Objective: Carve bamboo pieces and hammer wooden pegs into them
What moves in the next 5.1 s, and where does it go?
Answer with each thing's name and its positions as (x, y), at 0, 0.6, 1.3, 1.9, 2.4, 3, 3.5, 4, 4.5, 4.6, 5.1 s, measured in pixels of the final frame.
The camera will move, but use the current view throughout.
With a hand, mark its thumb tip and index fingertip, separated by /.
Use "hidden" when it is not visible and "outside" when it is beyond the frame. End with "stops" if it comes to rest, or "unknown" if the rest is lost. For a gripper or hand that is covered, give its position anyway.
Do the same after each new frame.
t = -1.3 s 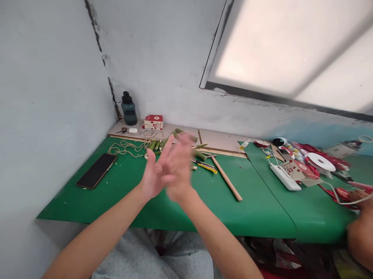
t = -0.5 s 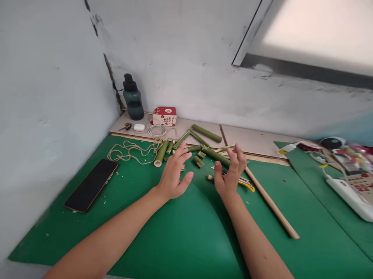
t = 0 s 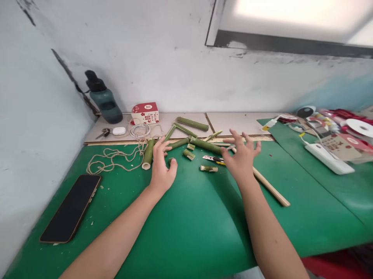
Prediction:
yellow and black utility knife: (217, 160) (217, 160) (216, 160) (211, 159) (201, 161) (199, 165) (196, 172) (197, 167) (198, 169) (198, 170) (197, 174)
short green bamboo ring: (170, 161) (170, 161) (172, 160) (176, 160) (166, 160) (175, 166) (182, 175) (185, 172) (186, 172) (185, 172) (182, 174)
left hand: (173, 158)/(170, 142) (174, 162)/(177, 147) (171, 165)/(177, 147) (178, 166)/(176, 153) (170, 160)/(160, 148) (178, 165)/(176, 161) (186, 173)/(183, 163) (182, 171)/(182, 162) (185, 172)/(184, 163) stops
right hand: (224, 146)/(230, 130) (219, 160)/(216, 155) (218, 161)/(216, 159) (204, 160)/(211, 159) (196, 163)/(202, 161) (187, 171)/(190, 161) (183, 180)/(183, 173) (183, 175)/(185, 169) (185, 174)/(185, 170) (186, 174)/(185, 171) (186, 178)/(184, 170)

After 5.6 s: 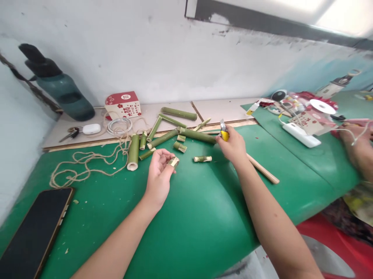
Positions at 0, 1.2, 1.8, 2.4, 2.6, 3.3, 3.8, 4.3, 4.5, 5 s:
yellow and black utility knife: (224, 132) (207, 154) stops
short green bamboo ring: (174, 162) (176, 172) (182, 176) (175, 170) (174, 166) (172, 165) (174, 171) (174, 172) (173, 173) (168, 170)
wooden-handled carving chisel: hidden hidden hidden (208, 138) (214, 140) (229, 164) (219, 169) (227, 155) (220, 155) (206, 155)
left hand: (178, 161)/(169, 156) (185, 172)/(181, 169) (192, 175)/(190, 172) (183, 167)/(183, 164) (181, 164)/(180, 165) (179, 162)/(176, 167) (185, 170)/(177, 173) (186, 172)/(178, 173) (182, 169)/(178, 173) (176, 165)/(175, 171)
right hand: (218, 137)/(222, 126) (221, 136)/(213, 132) (214, 136)/(207, 136) (213, 142)/(208, 143) (213, 143)/(207, 142) (225, 164)/(223, 160) (208, 178)/(204, 175) (213, 153)/(214, 157) (212, 148)/(213, 152) (212, 145)/(213, 150)

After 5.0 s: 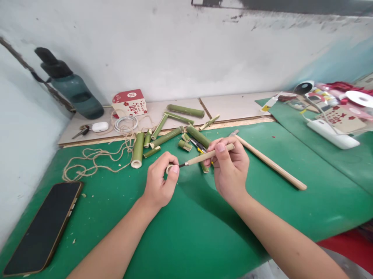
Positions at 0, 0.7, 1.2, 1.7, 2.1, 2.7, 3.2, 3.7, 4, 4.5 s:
wooden-handled carving chisel: (205, 156) (199, 176) (192, 177) (188, 175) (188, 175) (193, 171) (144, 133) (147, 136) (154, 136) (158, 142)
small hammer with wooden handle: (268, 160) (268, 160) (268, 160) (268, 160) (268, 160) (268, 160) (268, 159) (256, 130) (216, 100) (222, 107)
left hand: (178, 165)/(177, 170) (187, 169)/(178, 170) (186, 166)/(175, 174) (186, 168)/(177, 174) (189, 170)/(180, 173) (191, 175)/(179, 177) (147, 141)/(158, 154) (145, 138)/(162, 149) (152, 140)/(164, 154) (156, 146)/(160, 160)
right hand: (218, 143)/(219, 150) (203, 184)/(203, 182) (193, 186)/(194, 189) (194, 180)/(192, 179) (195, 175)/(193, 176) (202, 169)/(193, 166) (235, 141)/(239, 138) (244, 119)/(239, 122) (182, 89)/(186, 102) (179, 102)/(190, 114)

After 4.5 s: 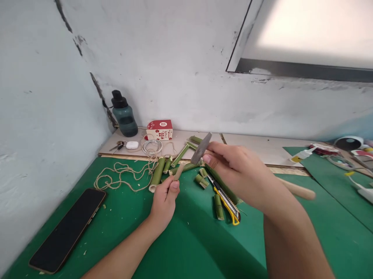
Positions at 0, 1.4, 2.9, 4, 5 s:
small hammer with wooden handle: (248, 171) (248, 159) (229, 172) (240, 157) (238, 161)
right hand: (207, 153)/(215, 165) (223, 135)/(224, 161) (198, 148)/(208, 166) (211, 140)/(215, 157) (214, 133)/(219, 153)

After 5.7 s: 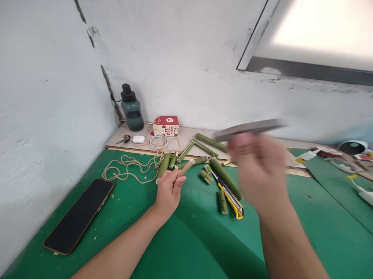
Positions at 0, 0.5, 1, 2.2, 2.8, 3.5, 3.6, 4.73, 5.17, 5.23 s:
small hammer with wooden handle: (255, 157) (248, 158) (248, 180) (248, 166) (256, 153) (260, 152) (249, 175) (267, 150) (254, 165) (251, 179)
right hand: (231, 133)/(230, 153) (222, 136)/(229, 157) (214, 139)/(222, 160) (213, 139)/(218, 157) (241, 125)/(233, 149) (237, 129)/(231, 152) (203, 141)/(214, 160) (247, 126)/(237, 147) (225, 133)/(226, 156) (211, 142)/(221, 162)

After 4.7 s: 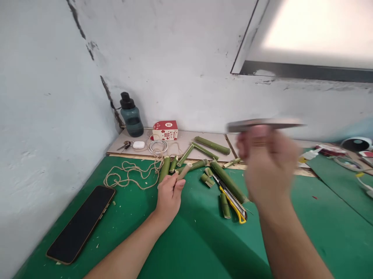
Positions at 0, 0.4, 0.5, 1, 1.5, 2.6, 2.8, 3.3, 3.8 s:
small hammer with wooden handle: (259, 153) (248, 168) (246, 182) (242, 163) (245, 179) (260, 157) (248, 175) (258, 180) (267, 158)
left hand: (181, 178)/(177, 191) (182, 179)/(178, 191) (181, 178)/(178, 190) (183, 183)/(186, 178) (181, 178)/(181, 187) (182, 180)/(180, 190) stops
right hand: (240, 131)/(232, 150) (219, 138)/(222, 160) (206, 147)/(217, 166) (215, 138)/(223, 163) (202, 150)/(213, 169) (225, 135)/(230, 160) (215, 140)/(224, 163) (217, 143)/(226, 165) (247, 128)/(237, 152)

